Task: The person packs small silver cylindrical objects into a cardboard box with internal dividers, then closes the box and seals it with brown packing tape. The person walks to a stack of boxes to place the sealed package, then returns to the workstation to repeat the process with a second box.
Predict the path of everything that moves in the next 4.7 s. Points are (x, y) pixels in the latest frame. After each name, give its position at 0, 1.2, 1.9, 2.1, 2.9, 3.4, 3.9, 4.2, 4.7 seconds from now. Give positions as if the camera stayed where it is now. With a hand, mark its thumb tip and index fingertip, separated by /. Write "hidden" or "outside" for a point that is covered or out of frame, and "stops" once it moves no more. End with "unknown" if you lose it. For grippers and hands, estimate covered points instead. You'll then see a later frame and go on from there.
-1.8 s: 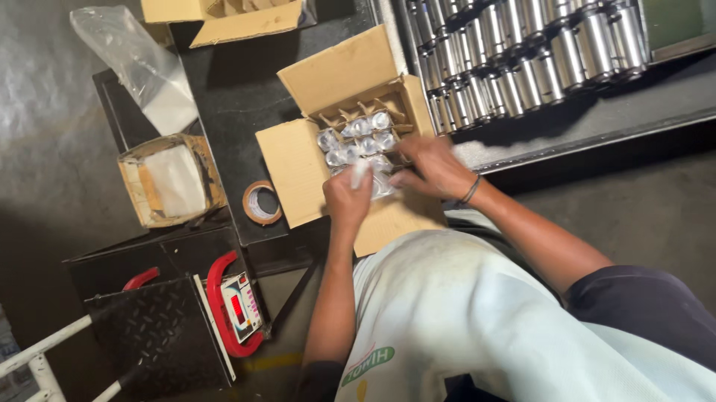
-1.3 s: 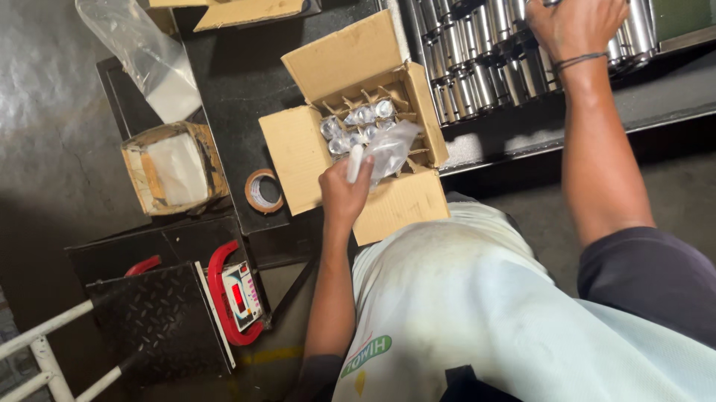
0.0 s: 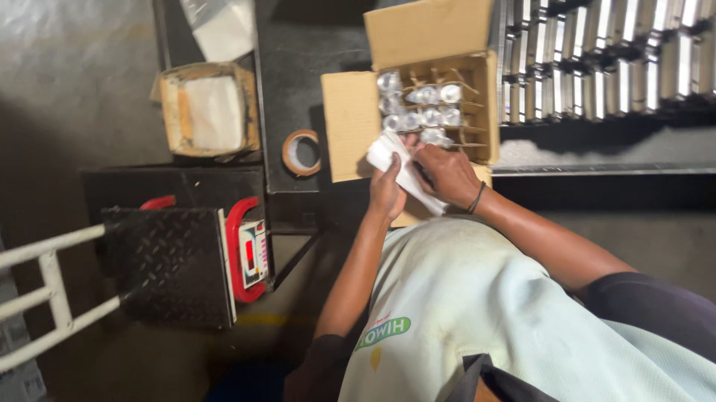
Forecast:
stack of clear plastic bags: (405, 173) (421, 136) (383, 178) (386, 187) (422, 171) (410, 153) (424, 135) (414, 163) (412, 187)
silver metal cylinder: hidden (621, 27) (468, 127) (428, 77) (414, 89) stops
silver metal cylinder: hidden hidden hidden hidden hidden hidden (477, 135) (448, 145) (436, 86)
clear plastic bag: hidden (457, 126) (427, 119) (409, 65) (409, 84) hidden hidden hidden hidden
clear plastic bag: hidden hidden hidden hidden hidden (448, 141) (450, 130) (446, 158) (432, 82)
left hand: (398, 156)/(401, 142) (440, 137)/(432, 142) (376, 146)/(384, 152) (384, 159)/(387, 157) (416, 149)/(423, 137) (442, 146)/(434, 141) (444, 134)/(437, 136) (423, 142)/(425, 140) (413, 164)/(417, 156)
right hand: (416, 154)/(424, 147) (593, 37)/(609, 51) (463, 134)/(465, 116) (432, 90)/(439, 52) (439, 156)/(443, 146) (501, 129)/(517, 83) (501, 136)/(499, 134) (458, 153)/(453, 138) (443, 111)/(451, 60)

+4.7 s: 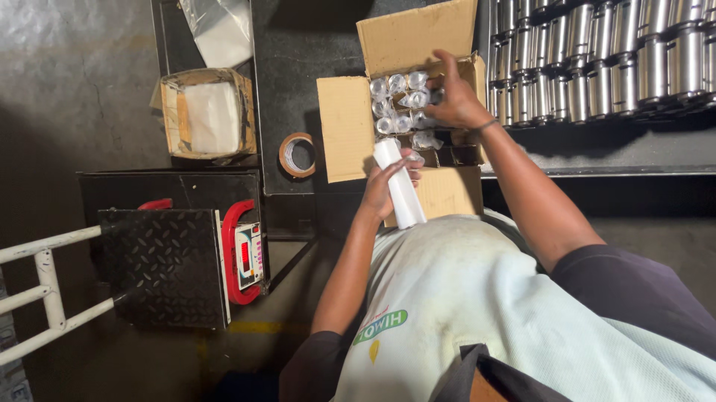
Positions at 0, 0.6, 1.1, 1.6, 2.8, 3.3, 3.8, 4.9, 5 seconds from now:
stack of clear plastic bags: (398, 182) (421, 134) (411, 141) (402, 164) (408, 137) (406, 147) (415, 159) (436, 158) (436, 184)
silver metal cylinder: hidden hidden (564, 34) (439, 145) (405, 110) stops
silver metal cylinder: hidden hidden hidden hidden hidden (550, 46) (446, 151) hidden hidden
clear plastic bag: hidden (438, 152) (442, 133) (437, 158) hidden hidden hidden hidden hidden
clear plastic bag: hidden hidden hidden hidden (437, 160) (439, 139) (440, 155) hidden hidden
clear plastic bag: hidden hidden hidden hidden hidden hidden hidden (453, 170) (466, 184)
left hand: (399, 160)/(404, 153) (436, 137)/(431, 139) (427, 138)/(419, 145) (414, 142)/(417, 140) (427, 143)/(421, 145) (423, 144)/(415, 152) (431, 143)/(435, 146) (444, 161)/(445, 156) (451, 165)/(453, 158)
right hand: (428, 109)/(434, 59) (453, 151)/(460, 128) (540, 53)/(557, 60) (447, 154)/(439, 150) (449, 155)/(455, 138) (529, 60)/(558, 62) (456, 160)/(449, 141) (464, 180)/(470, 155) (475, 176)/(479, 140)

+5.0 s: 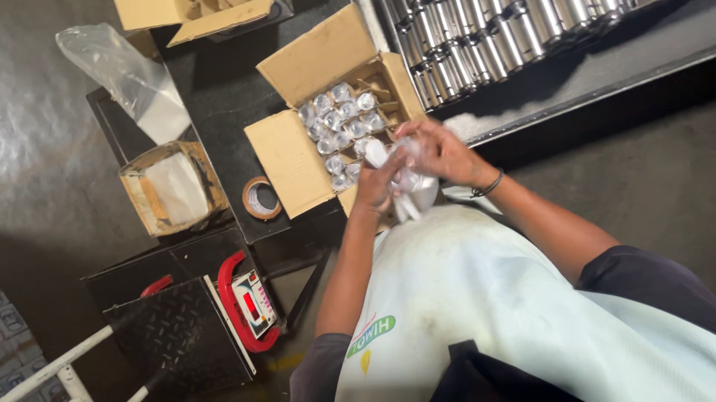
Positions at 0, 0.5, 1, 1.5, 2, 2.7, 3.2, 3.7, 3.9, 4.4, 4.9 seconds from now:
stack of clear plastic bags: (388, 176) (360, 151) (339, 188) (328, 212) (335, 210) (332, 175) (329, 162) (362, 166) (357, 172) (332, 202) (334, 201)
silver metal cylinder: hidden (491, 51) (371, 159) (330, 143) hidden hidden hidden hidden hidden hidden hidden
silver metal cylinder: hidden hidden hidden hidden hidden hidden hidden (379, 132) (372, 148) (388, 155) (372, 160)
clear plastic bag: (412, 168) (389, 136) (359, 160) hidden hidden hidden hidden hidden hidden hidden hidden
clear plastic bag: hidden hidden hidden hidden hidden (374, 166) (366, 143) (360, 119) (347, 132) (367, 157) (367, 159)
left hand: (395, 153)/(394, 146) (378, 143)/(377, 154) (323, 158)/(332, 157) (309, 185)/(317, 191) (325, 189)/(330, 183) (344, 151)/(345, 153) (346, 154)/(345, 163) (375, 158)/(376, 161) (374, 168)/(377, 168) (319, 169)/(326, 178) (323, 170)/(329, 178)
right hand: (413, 159)/(405, 124) (502, 62)/(497, 76) (374, 163)/(367, 154) (338, 163)/(333, 156) (338, 156)/(341, 138) (377, 154)/(388, 132) (505, 54)/(540, 18) (403, 129)/(396, 147) (386, 159)/(380, 143) (398, 171)/(393, 149) (377, 172)/(381, 155)

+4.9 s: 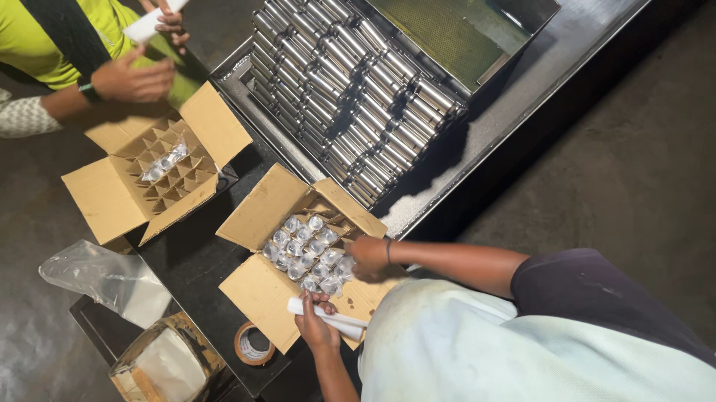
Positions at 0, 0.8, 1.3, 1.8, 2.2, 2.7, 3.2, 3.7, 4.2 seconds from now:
stack of clear plastic bags: (326, 317) (327, 290) (310, 279) (325, 269) (342, 268) (335, 306) (340, 300) (329, 279) (324, 269)
silver metal cylinder: hidden hidden hidden (403, 138) (348, 248) (353, 254) (353, 259) hidden hidden
clear plastic bag: hidden (351, 263) (333, 251) (346, 247) (335, 242) (351, 257) hidden hidden hidden
left hand: (306, 292)/(313, 298) (329, 262)/(330, 260) (324, 268)/(326, 277) (338, 258)/(341, 267) (347, 259)/(352, 258) (319, 283)/(327, 283) (327, 280)/(328, 269) (334, 251)/(330, 252) (334, 259)/(333, 266)
right hand: (354, 274)/(352, 258) (353, 245)/(357, 233) (396, 163)/(405, 131) (408, 156)/(422, 153) (369, 259)/(363, 245) (367, 255)/(362, 247) (358, 251)/(352, 243) (362, 239)/(359, 227) (422, 128)/(444, 95)

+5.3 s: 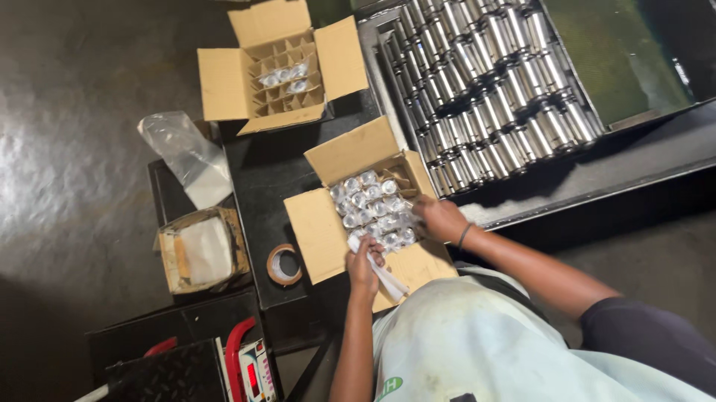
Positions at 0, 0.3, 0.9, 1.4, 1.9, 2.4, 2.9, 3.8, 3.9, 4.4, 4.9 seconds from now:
stack of clear plastic bags: (377, 268) (377, 270) (385, 262) (393, 243) (404, 239) (410, 244) (420, 216) hidden hidden hidden hidden
silver metal cylinder: hidden hidden hidden hidden hidden hidden hidden (439, 211) (432, 212) (434, 276) (411, 223)
clear plastic bag: hidden hidden hidden (436, 231) (456, 229) (465, 224) (450, 232) (416, 188) (407, 200) (428, 281) (408, 225)
clear plastic bag: hidden hidden hidden hidden hidden hidden hidden hidden hidden (392, 292) (378, 278)
left hand: (367, 237)/(371, 243) (371, 239)/(374, 243) (384, 242)/(387, 234) (400, 221)/(401, 211) (419, 221)/(422, 216) (422, 216)/(428, 213) (439, 213)/(437, 226) (427, 226)/(425, 227) (430, 234)/(427, 237) (386, 252)/(392, 261) (354, 253)/(351, 250)
right hand: (419, 227)/(417, 214) (418, 221)/(404, 207) (412, 199)/(404, 166) (419, 206)/(422, 214) (443, 205)/(445, 212) (453, 204)/(455, 211) (453, 227)/(450, 205) (451, 212)/(450, 225) (444, 222)/(445, 224) (434, 277)/(419, 262) (409, 231)/(409, 213)

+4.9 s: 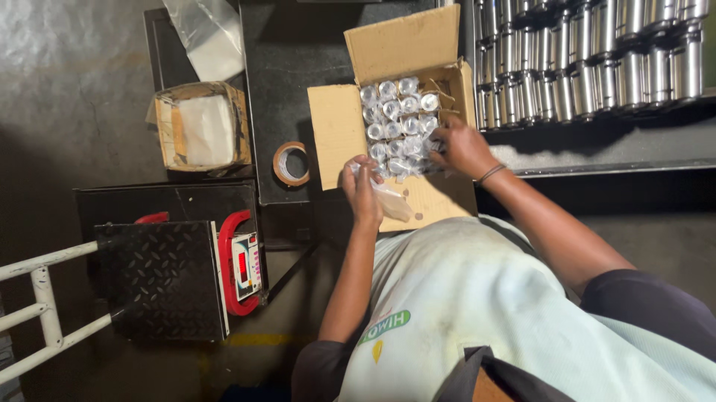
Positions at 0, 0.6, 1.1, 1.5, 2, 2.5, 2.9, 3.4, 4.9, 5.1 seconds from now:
silver metal cylinder: hidden hidden hidden hidden (565, 97) (439, 156) (426, 88) (431, 82) stops
clear plastic bag: (386, 195) (382, 191) (401, 161) (433, 150) (431, 134) (433, 166) (420, 93) hidden hidden hidden
left hand: (368, 163)/(364, 160) (368, 164)/(362, 157) (391, 153)/(384, 139) (432, 156)/(432, 169) (421, 146)/(414, 158) (406, 142)/(415, 151) (378, 169)/(385, 180) (328, 171)/(337, 174) (210, 132)/(203, 122) (209, 132)/(202, 124)
right hand: (431, 153)/(437, 134) (429, 155)/(434, 138) (415, 160)/(421, 144) (445, 173)/(440, 143) (547, 118)/(563, 127) (441, 164)/(434, 157) (419, 84)/(420, 74) (442, 79)/(451, 82) (467, 118)/(475, 109) (467, 118)/(476, 109)

